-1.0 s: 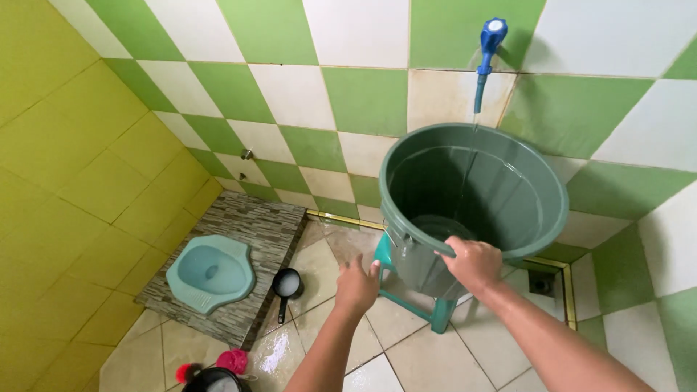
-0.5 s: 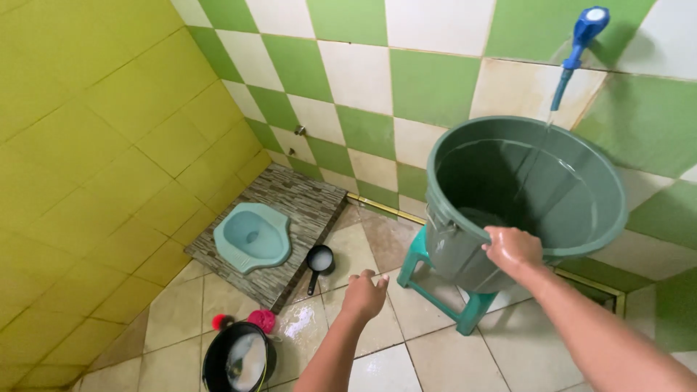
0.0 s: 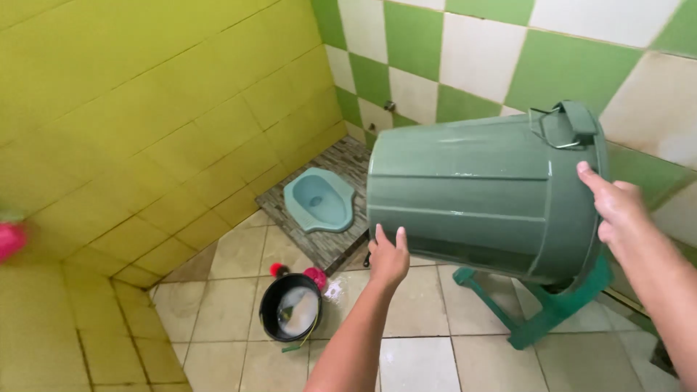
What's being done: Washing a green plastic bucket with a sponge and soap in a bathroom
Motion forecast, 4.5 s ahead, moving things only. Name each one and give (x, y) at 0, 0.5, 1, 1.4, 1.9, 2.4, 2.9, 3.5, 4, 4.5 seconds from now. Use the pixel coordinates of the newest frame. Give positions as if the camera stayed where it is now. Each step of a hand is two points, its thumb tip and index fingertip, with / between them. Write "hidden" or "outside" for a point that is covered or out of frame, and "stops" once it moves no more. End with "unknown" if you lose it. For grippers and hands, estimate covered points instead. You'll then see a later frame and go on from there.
large green plastic bucket: (485, 196) (350, 163) (309, 193) (366, 172) (360, 138) (365, 143) stops
left hand: (400, 229)/(376, 227) (296, 200)/(255, 189) (270, 213)/(252, 207) (281, 213)/(281, 215) (305, 219)/(303, 221) (313, 211)/(311, 214) (337, 134)/(335, 135) (540, 80)/(529, 83) (558, 99)/(545, 107) (402, 106)/(396, 122)
right hand: (579, 163)/(602, 189) (441, 157)/(424, 169) (361, 174)/(366, 179) (347, 177)/(351, 179) (358, 178)/(354, 172) (355, 178)/(346, 152) (386, 130)/(379, 115) outside outside (584, 24)/(601, 7)

